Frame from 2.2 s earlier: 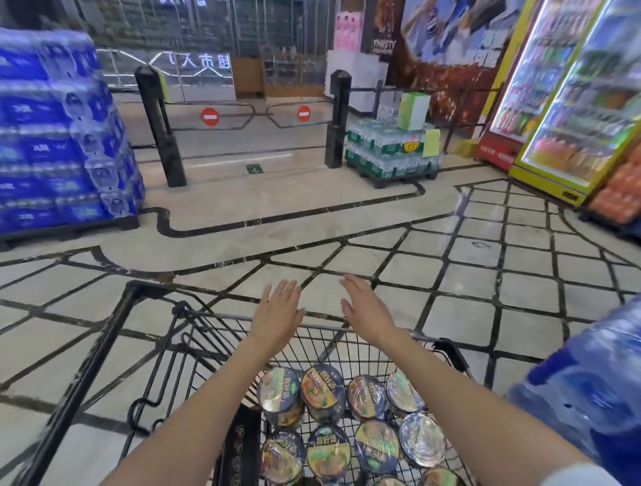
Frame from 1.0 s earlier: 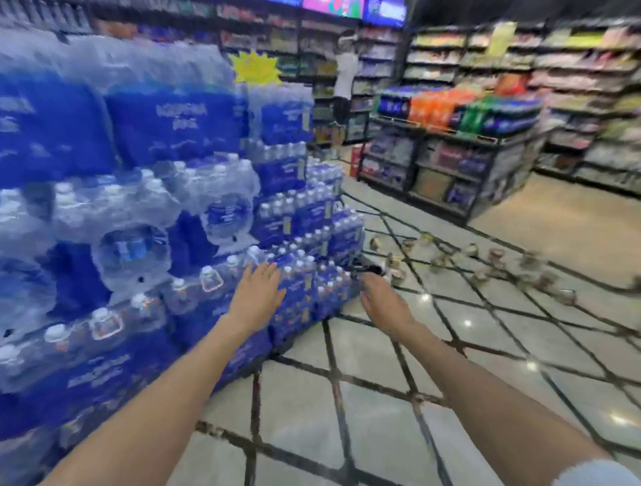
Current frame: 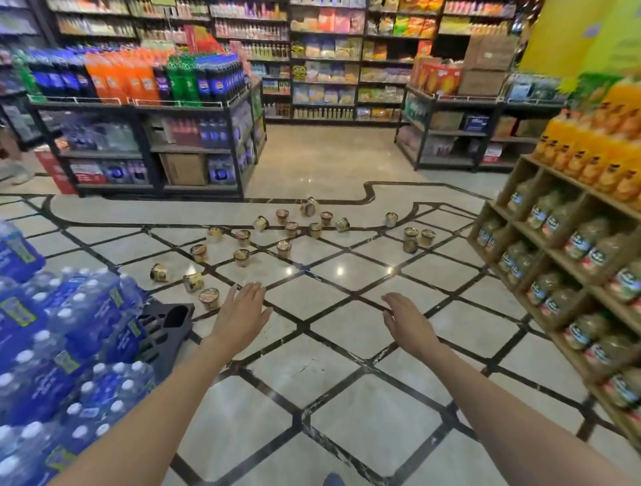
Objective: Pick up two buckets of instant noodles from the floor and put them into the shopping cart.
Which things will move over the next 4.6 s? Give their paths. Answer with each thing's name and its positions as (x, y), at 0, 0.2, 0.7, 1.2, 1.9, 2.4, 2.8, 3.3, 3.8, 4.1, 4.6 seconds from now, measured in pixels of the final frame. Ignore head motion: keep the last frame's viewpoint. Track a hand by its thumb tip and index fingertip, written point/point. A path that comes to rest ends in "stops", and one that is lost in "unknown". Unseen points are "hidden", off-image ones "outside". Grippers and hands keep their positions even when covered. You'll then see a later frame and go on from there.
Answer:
yellow noodle bucket with green label: (316, 229) (316, 229) (316, 229) (316, 229) (316, 229) (316, 229) (316, 229) (315, 229) (315, 230) (315, 222) (320, 181)
yellow noodle bucket with green label: (343, 224) (343, 224) (343, 224) (343, 224) (343, 224) (343, 224) (343, 224) (340, 223) (341, 225) (341, 221) (341, 177)
left hand: (272, 303)/(264, 281) (282, 266)/(276, 250) (298, 201)/(294, 191) (303, 169)/(301, 164) (318, 159)/(314, 156) (317, 180)/(312, 178) (317, 222)/(308, 217) (319, 233)/(308, 226) (321, 231)/(310, 231) (321, 223)/(312, 223) (322, 175)/(318, 182)
right hand: (385, 310)/(383, 293) (374, 270)/(374, 258) (365, 210)/(366, 204) (355, 176)/(358, 174) (360, 162)/(360, 161) (349, 178)/(350, 178) (342, 217)/(343, 219) (337, 221)/(345, 227) (336, 223)/(340, 228) (337, 220)/(341, 223) (339, 174)/(340, 181)

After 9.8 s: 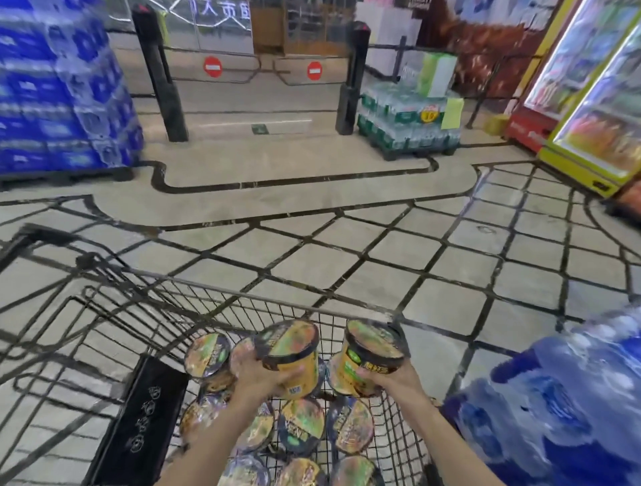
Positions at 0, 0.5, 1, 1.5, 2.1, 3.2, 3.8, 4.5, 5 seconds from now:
yellow noodle bucket with green label: (288, 356) (298, 347) (303, 358) (300, 364) (301, 364) (301, 364) hidden hidden hidden
yellow noodle bucket with green label: (372, 356) (348, 352) (350, 362) (348, 362) (347, 363) (347, 363) hidden hidden hidden
left hand: (307, 368)/(268, 349) (315, 368)/(287, 350) (321, 376)/(291, 362) (319, 388)/(294, 371) (307, 378)/(280, 364) (387, 280)/(378, 256) outside unknown
right hand: (351, 385)/(369, 356) (332, 380)/(353, 353) (335, 395)/(357, 363) (328, 387)/(358, 366) (350, 379)/(371, 353) (470, 320)/(466, 302) outside unknown

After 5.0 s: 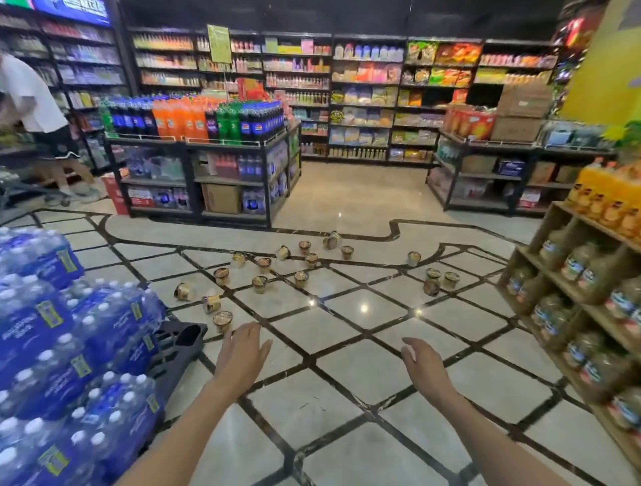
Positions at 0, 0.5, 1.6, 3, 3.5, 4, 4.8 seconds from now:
yellow noodle bucket with red label: (311, 261) (311, 261) (311, 261) (311, 261) (314, 255) (316, 249) (321, 151)
yellow noodle bucket with red label: (347, 253) (347, 253) (347, 253) (347, 253) (347, 251) (347, 244) (345, 156)
left hand: (268, 337)/(259, 322) (296, 261)/(290, 254) (318, 193)/(313, 192) unknown
right hand: (405, 348)/(403, 341) (394, 276)/(397, 274) (370, 197)/(374, 197) (346, 251)/(352, 248) (342, 256)/(350, 252) (342, 246)/(351, 244) (342, 152)/(347, 156)

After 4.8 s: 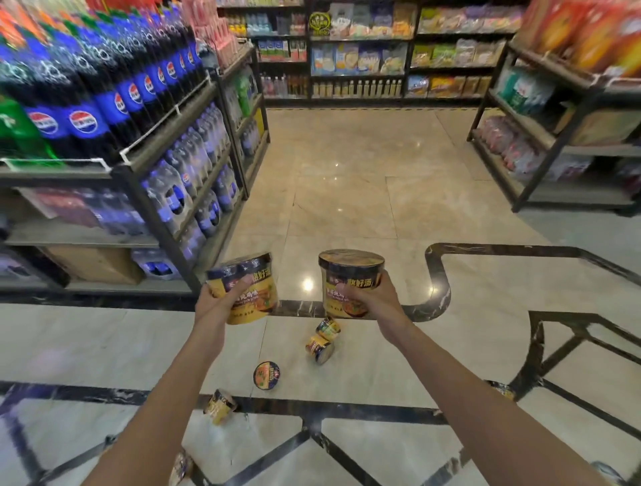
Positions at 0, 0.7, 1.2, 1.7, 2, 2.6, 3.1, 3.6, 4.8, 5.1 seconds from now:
yellow noodle bucket with red label: (243, 289) (248, 290) (106, 325) outside hidden hidden hidden hidden hidden hidden
yellow noodle bucket with red label: (351, 284) (354, 291) (231, 288) outside hidden hidden hidden hidden hidden hidden
left hand: (252, 279)/(234, 274) (258, 278)/(246, 276) (102, 314)/(101, 305) outside unknown
right hand: (334, 289)/(357, 267) (343, 297)/(351, 274) (210, 301)/(232, 272) outside unknown

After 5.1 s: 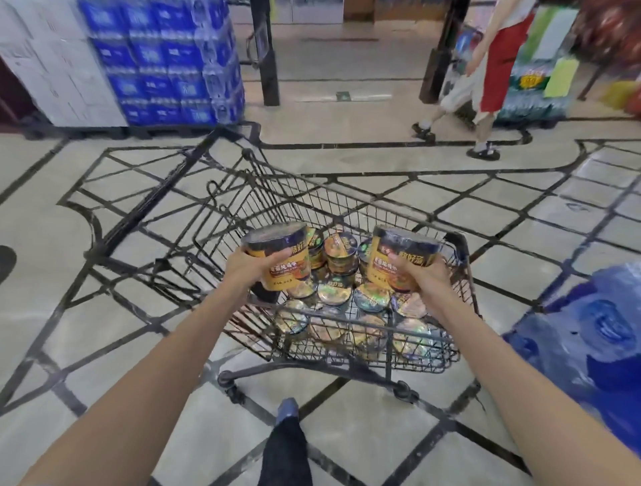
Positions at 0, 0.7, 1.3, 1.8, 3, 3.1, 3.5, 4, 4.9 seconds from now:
yellow noodle bucket with red label: (278, 256) (287, 251) (296, 283) stops
yellow noodle bucket with red label: (401, 259) (343, 241) (338, 273) (337, 285) (336, 280) stops
left hand: (292, 250)/(269, 240) (298, 235)/(282, 232) (307, 274)/(288, 262) (309, 285)/(292, 265) (309, 282)/(283, 264) (309, 281)/(283, 263) (307, 269)/(280, 255) (320, 160)/(314, 145) (462, 217)/(483, 199)
right hand: (386, 256)/(411, 247) (324, 236)/(350, 234) (321, 276)/(346, 270) (322, 291)/(348, 275) (322, 292)/(346, 267) (321, 291)/(347, 268) (324, 277)/(352, 259) (359, 171)/(368, 163) (518, 279)/(536, 268)

